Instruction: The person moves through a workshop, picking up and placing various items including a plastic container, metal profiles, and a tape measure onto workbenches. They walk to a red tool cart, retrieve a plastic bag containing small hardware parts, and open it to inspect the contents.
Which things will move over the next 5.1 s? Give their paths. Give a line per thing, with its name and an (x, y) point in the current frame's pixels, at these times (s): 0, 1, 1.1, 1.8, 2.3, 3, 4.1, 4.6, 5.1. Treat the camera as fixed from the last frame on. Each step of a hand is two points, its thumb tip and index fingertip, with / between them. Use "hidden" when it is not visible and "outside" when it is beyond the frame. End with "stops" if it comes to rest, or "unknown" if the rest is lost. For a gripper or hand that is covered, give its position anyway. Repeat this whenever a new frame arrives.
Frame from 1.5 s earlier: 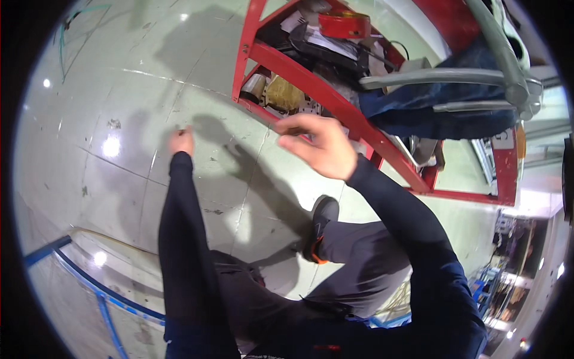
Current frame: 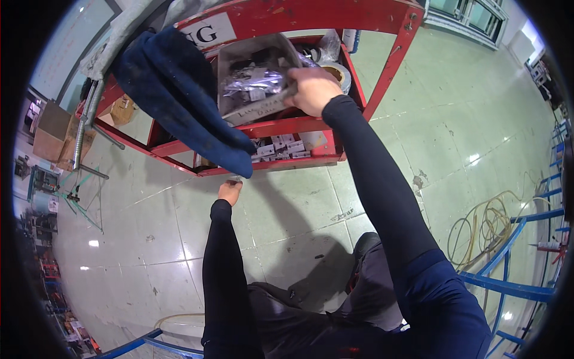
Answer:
gray plastic bin: (257, 79) (178, 106) (179, 104) (276, 56) (274, 78) stops
bunch of clear plastic hardware bags: (256, 81) hidden hidden (270, 42) (265, 83) (266, 77) (271, 72) (262, 74) (295, 55)
left hand: (243, 180)/(239, 183) (200, 188)/(193, 186) (217, 184)/(210, 180) (304, 183)/(296, 183) (201, 138)/(242, 135) (246, 109)/(240, 99) (243, 111)/(241, 98) stops
right hand: (291, 102)/(296, 85) (179, 156)/(178, 145) (181, 152)/(180, 142) (291, 55)/(307, 37) (277, 82)/(288, 62) (287, 66)/(289, 55) (275, 73)/(283, 56) (263, 95)/(274, 62) (292, 47)/(298, 34)

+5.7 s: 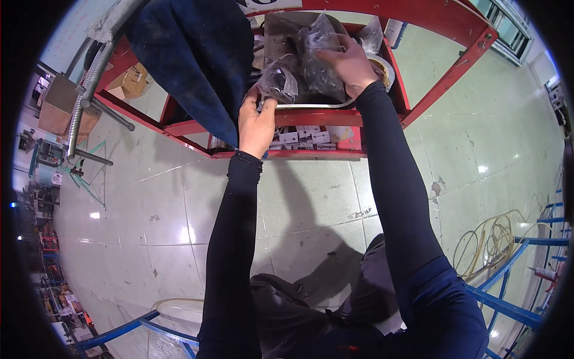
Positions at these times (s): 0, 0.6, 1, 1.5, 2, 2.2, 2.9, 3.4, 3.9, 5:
bunch of clear plastic hardware bags: (318, 61) (319, 57) (325, 58) (291, 71) (236, 66) (239, 68) (280, 56) (227, 68) (214, 77) (273, 58)
left hand: (270, 97)/(267, 86) (272, 95)/(268, 84) (263, 89)/(259, 80) (267, 73)/(260, 65) (204, 71)/(208, 69) (213, 73)/(213, 67) (296, 70)/(288, 71) (196, 77)/(195, 76) (184, 85)/(174, 78) (245, 80)/(250, 77)
right hand: (315, 51)/(324, 37) (354, 32)/(349, 24) (368, 26)/(360, 18) (315, 40)/(306, 34) (330, 91)/(316, 69) (363, 41)/(357, 35) (307, 50)/(304, 49) (309, 40)/(305, 40) (292, 68)/(294, 64) (250, 73)/(253, 73)

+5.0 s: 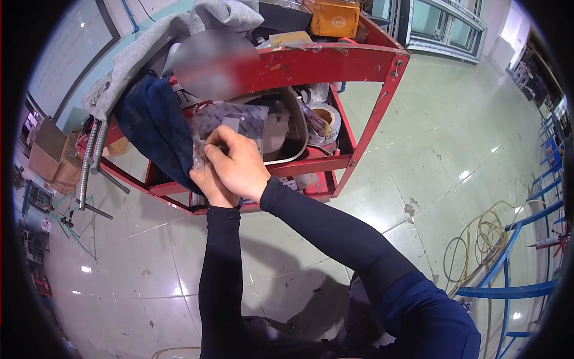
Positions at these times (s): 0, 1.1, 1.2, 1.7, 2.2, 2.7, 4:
bunch of clear plastic hardware bags: (230, 127) (199, 167) (201, 166) (209, 153) (210, 142) (204, 159) (230, 138)
left hand: (211, 147)/(215, 144) (169, 157)/(169, 155) (171, 156)/(171, 153) (175, 150)/(170, 147) (193, 143)/(195, 139) (182, 147)/(180, 140) (202, 144)/(215, 140)
right hand: (211, 144)/(214, 143) (269, 131)/(272, 122) (268, 120)/(270, 108) (253, 112)/(254, 106) (207, 182)/(202, 165) (205, 181)/(218, 132) (236, 130)/(235, 113)

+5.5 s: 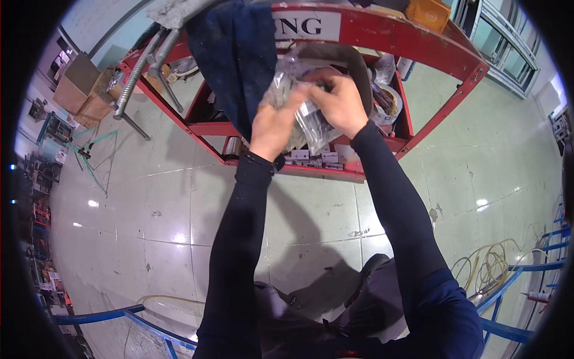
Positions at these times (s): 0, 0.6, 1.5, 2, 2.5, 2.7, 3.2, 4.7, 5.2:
bunch of clear plastic hardware bags: (303, 103) (285, 118) (269, 116) (275, 170) (313, 244) (320, 234) (325, 247) (313, 225) (315, 224)
roll of white printed tape: (385, 103) (385, 103) (385, 102) (372, 109) (321, 192) (317, 188) (331, 199) (332, 186) (326, 206)
left hand: (298, 88)/(293, 87) (272, 93)/(277, 82) (247, 93)/(261, 90) (270, 155)/(280, 146) (317, 223)/(325, 217) (322, 218)/(329, 209) (329, 235)/(332, 227) (309, 205)/(316, 200) (307, 211)/(309, 202)
right hand: (306, 89)/(306, 82) (284, 87)/(288, 89) (379, 115)/(378, 102) (378, 129)/(389, 117) (337, 209)/(338, 205) (343, 207)/(340, 190) (347, 190)/(347, 186) (338, 179)/(333, 179) (326, 209)/(325, 204)

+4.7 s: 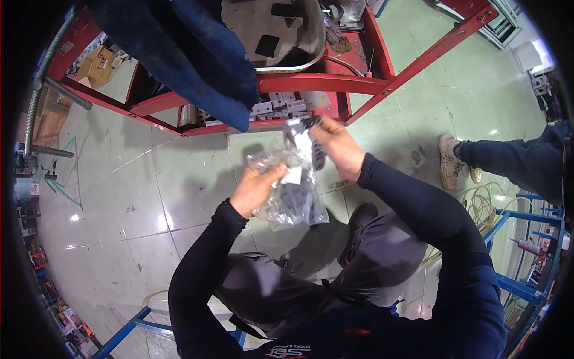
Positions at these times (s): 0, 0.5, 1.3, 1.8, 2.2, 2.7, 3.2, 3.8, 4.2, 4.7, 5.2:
bunch of clear plastic hardware bags: (289, 190) (290, 188) (270, 192) (271, 217) (266, 209) (259, 167) (278, 191) (276, 195) (279, 221) (278, 210) (274, 225)
roll of white printed tape: (303, 142) (300, 166) (304, 163) (309, 187) (307, 189) (310, 187) (313, 185) (320, 173) (329, 191) (317, 188) (314, 193)
left hand: (280, 167)/(286, 160) (279, 174)/(280, 163) (273, 171)/(276, 163) (274, 191)/(276, 182) (268, 188)/(268, 159) (296, 190)/(277, 146) (276, 183)/(277, 155) (258, 180)/(263, 157) (271, 192)/(279, 170) (279, 190)/(281, 189) (266, 193)/(273, 180)
right hand: (309, 133)/(303, 132) (300, 170)/(298, 163) (291, 170)/(297, 137) (291, 197)/(291, 184) (290, 191)/(290, 183) (286, 169)/(290, 162) (293, 189)/(290, 160) (295, 177)/(317, 148) (300, 199)/(291, 185) (298, 196)/(303, 176) (300, 202)/(292, 183)

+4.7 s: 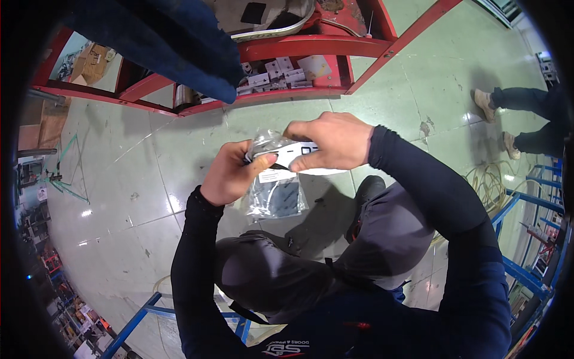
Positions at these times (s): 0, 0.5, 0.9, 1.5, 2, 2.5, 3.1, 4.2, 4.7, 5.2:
bunch of clear plastic hardware bags: (274, 184) (268, 200) (274, 172) (277, 151) (271, 164) (281, 170) (282, 171) (270, 189) (261, 196) (279, 172)
roll of white printed tape: (316, 158) (311, 163) (298, 149) (306, 146) (313, 139) (304, 136) (306, 148) (299, 160) (288, 176) (322, 137)
left hand: (274, 162)/(277, 160) (258, 166)/(266, 151) (273, 154)/(262, 128) (276, 152)/(269, 116) (263, 152)/(265, 130) (273, 144)/(273, 131) (275, 160)/(276, 151) (279, 167)/(267, 152) (262, 129)/(250, 144) (278, 135)/(283, 136)
right hand: (295, 168)/(301, 146) (295, 174)/(288, 153) (292, 146)/(296, 143) (289, 153)/(286, 127) (299, 143)/(313, 123) (292, 144)/(306, 126) (296, 153)/(302, 136) (282, 159)/(280, 145) (264, 184)/(275, 170) (291, 157)/(301, 150)

